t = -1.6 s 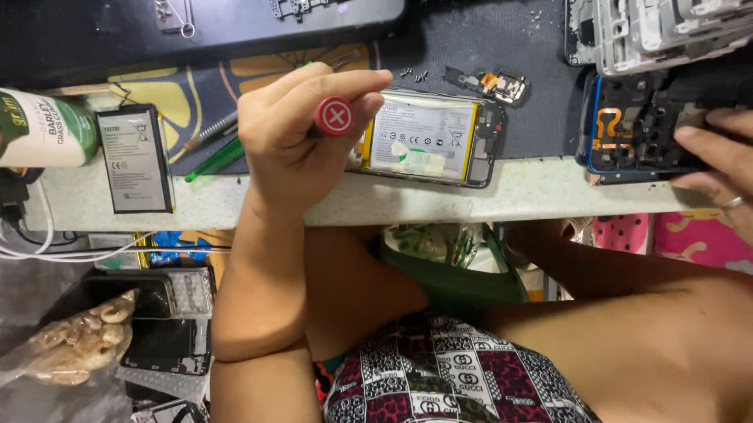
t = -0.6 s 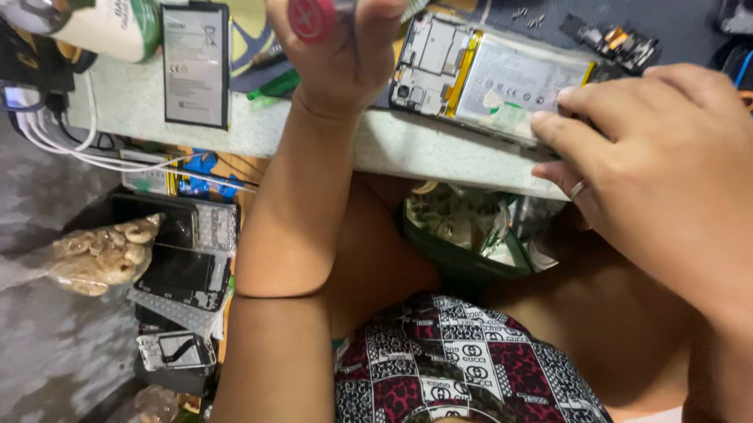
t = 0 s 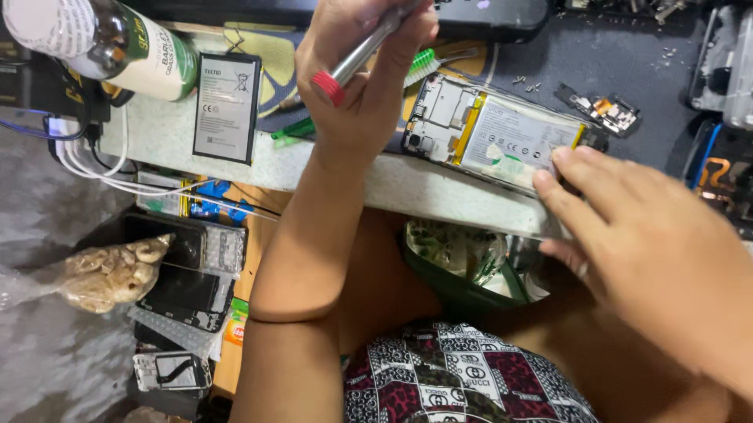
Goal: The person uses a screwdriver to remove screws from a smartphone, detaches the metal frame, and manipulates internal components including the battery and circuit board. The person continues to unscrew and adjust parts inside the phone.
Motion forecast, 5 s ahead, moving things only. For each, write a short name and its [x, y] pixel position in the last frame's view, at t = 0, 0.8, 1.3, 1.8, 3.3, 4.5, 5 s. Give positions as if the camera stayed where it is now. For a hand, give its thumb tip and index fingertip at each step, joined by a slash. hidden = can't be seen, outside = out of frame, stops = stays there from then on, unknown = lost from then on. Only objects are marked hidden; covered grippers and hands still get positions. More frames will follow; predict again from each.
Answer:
silver screwdriver with red cap: [367, 48] [369, 14] [387, 24] [430, 184] [411, 187] [386, 137] [400, 152]
opened smartphone with exposed battery: [504, 139] [516, 129] [504, 125] [513, 134] [508, 136] [491, 137] [504, 136]
small black phone module with orange flex cable: [599, 109] [599, 109] [599, 109] [599, 109] [599, 109] [613, 100] hidden
left hand: [426, 18]/outside [407, 28]/[404, 18] [418, 44]/[425, 54] [449, 177]/[458, 131] [440, 151]/[425, 141] [401, 90]/[391, 86] [418, 97]/[409, 86]
right hand: [553, 250]/[546, 178] [550, 255]/[528, 182] [576, 301]/[548, 268] [551, 325]/[557, 291] [608, 172]/[621, 140] [635, 124]/[623, 104] [536, 199]/[565, 110]

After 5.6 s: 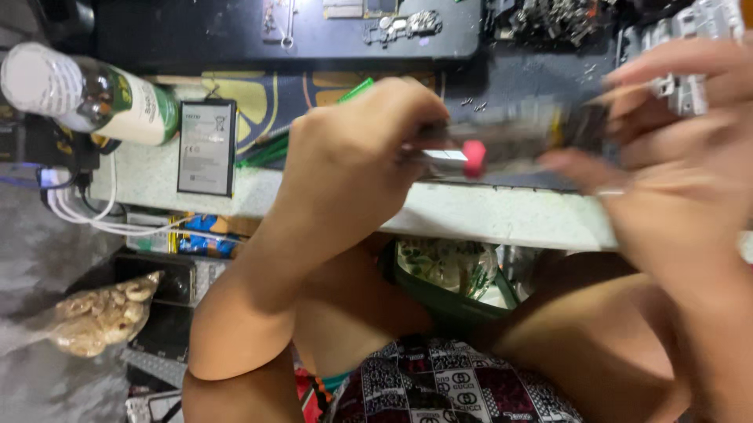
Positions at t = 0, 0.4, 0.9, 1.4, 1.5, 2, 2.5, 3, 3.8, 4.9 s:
silver screwdriver with red cap: [440, 159] [388, 205] [291, 154] [278, 47] [302, 55] [339, 101] [398, 108] [396, 105] hidden [394, 56]
opened smartphone with exposed battery: [518, 136] [476, 136] [453, 158] [450, 155] [446, 151] [444, 143] [442, 139] stops
left hand: [437, 134]/[430, 121] [425, 200]/[412, 198] [321, 138]/[319, 121] [319, 61]/[351, 38] [352, 66]/[366, 38] [395, 105]/[367, 49] [400, 107]/[394, 63] [400, 109]/[399, 55] [409, 90]/[389, 37] [399, 96]/[400, 46]
right hand: [522, 189]/[585, 103] [506, 194]/[499, 133] [485, 182]/[474, 123] [474, 210]/[478, 128] [469, 209]/[471, 127] [458, 201]/[448, 137] [460, 194]/[448, 133] stops

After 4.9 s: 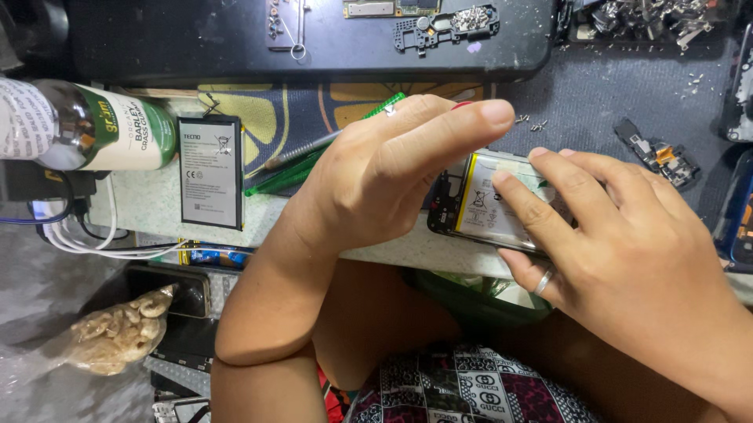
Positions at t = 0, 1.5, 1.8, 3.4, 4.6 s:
silver screwdriver with red cap: [460, 109] hidden hidden [536, 128] [492, 126]
opened smartphone with exposed battery: [515, 202] [517, 204] [520, 202] [546, 203] [546, 203]
left hand: [455, 149]/[481, 113] [471, 158]/[500, 131] [486, 169]/[495, 122] [489, 147]/[583, 135] [496, 143]/[521, 73]
right hand: [514, 250]/[507, 176] [516, 252]/[510, 175] [519, 256]/[517, 180] outside [498, 182]/[503, 143]

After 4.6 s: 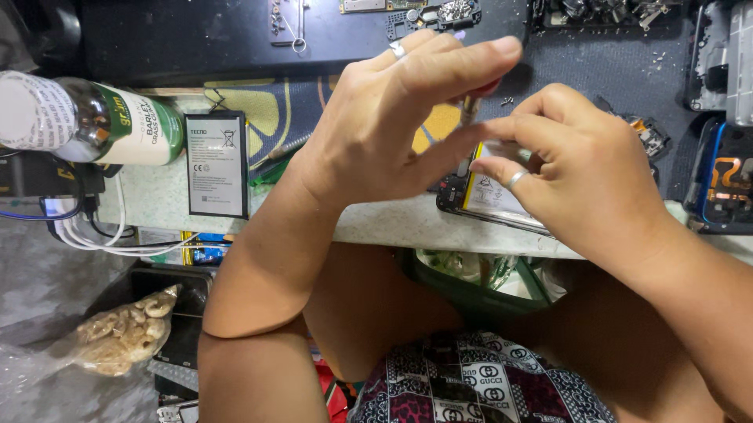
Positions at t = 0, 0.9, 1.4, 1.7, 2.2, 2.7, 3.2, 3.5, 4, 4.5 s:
silver screwdriver with red cap: [472, 103] [461, 96] [471, 101] [474, 102] [473, 102] [468, 95] [447, 82] [460, 108] [471, 119] hidden
left hand: [478, 123]/[491, 50] [477, 116]/[463, 49] [465, 122]/[465, 57] [462, 124]/[465, 60] [463, 123]/[469, 58] [467, 114]/[469, 43] [458, 98]/[437, 30] [450, 123]/[460, 58] [470, 123]/[498, 72] [489, 115]/[506, 64]
right hand: [485, 166]/[487, 129] [497, 133]/[501, 114] [533, 88]/[534, 66] [565, 108]/[574, 91] [521, 188]/[525, 156] [492, 131]/[489, 120] [519, 177]/[520, 165] [507, 304]/[502, 271] [486, 232]/[479, 177] [495, 221]/[485, 170]

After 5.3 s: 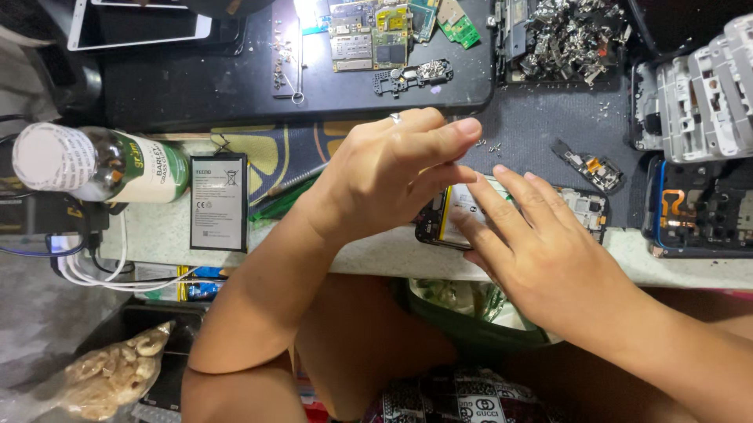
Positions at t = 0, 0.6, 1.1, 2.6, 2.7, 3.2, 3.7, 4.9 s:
silver screwdriver with red cap: hidden [456, 152] hidden [458, 154] [455, 158] [453, 160] [442, 159] [421, 175]
opened smartphone with exposed battery: [509, 217] [513, 220] [515, 218] [514, 217] [513, 218] [506, 216] [496, 218] [479, 229]
left hand: [467, 176]/[468, 128] [458, 174]/[464, 123] [470, 187]/[486, 129] [465, 165]/[476, 118] [466, 173]/[475, 118] [460, 176]/[462, 128] [443, 165]/[448, 126] [430, 175]/[429, 144]
right hand: [472, 260]/[460, 209] [473, 258]/[466, 211] [474, 257]/[467, 209] [473, 259]/[463, 214] [472, 257]/[463, 214] [478, 262]/[470, 218] [474, 263]/[460, 212] [477, 169]/[478, 158]

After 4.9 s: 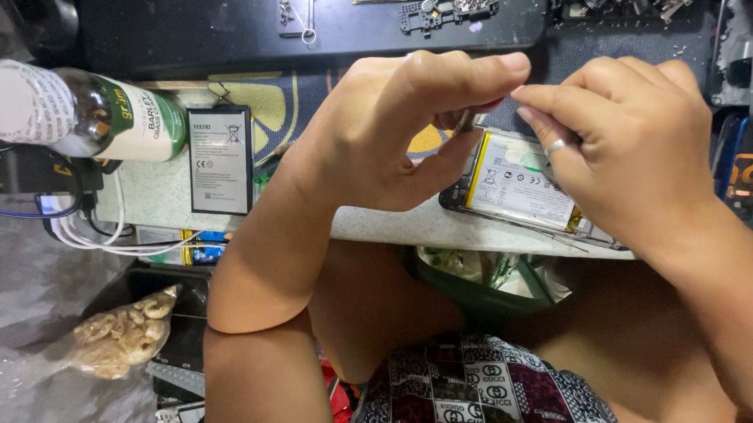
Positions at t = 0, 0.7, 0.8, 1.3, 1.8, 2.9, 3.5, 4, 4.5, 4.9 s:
silver screwdriver with red cap: [468, 119] [474, 117] [475, 117] [487, 119] [498, 96] [495, 110] [486, 96] [482, 110] [473, 106] [463, 100]
opened smartphone with exposed battery: [537, 186] [534, 169] [534, 169] [549, 165] [567, 165] [540, 161] [546, 160] [542, 162] [533, 167] [533, 167]
left hand: [475, 121]/[487, 77] [456, 128]/[500, 76] [462, 131]/[504, 80] [475, 142]/[521, 82] [497, 126]/[524, 56] [475, 118]/[509, 69] [477, 133]/[504, 77] [475, 125]/[493, 72] [485, 123]/[479, 49] [479, 123]/[473, 52]
right hand: [522, 116]/[525, 103] [482, 215]/[470, 168] [482, 214]/[470, 167] [477, 210]/[471, 167] [482, 209]/[479, 162] [475, 198]/[477, 152] [478, 197]/[480, 151] [491, 188]/[498, 152] [492, 174]/[501, 144] [520, 133]/[531, 128]

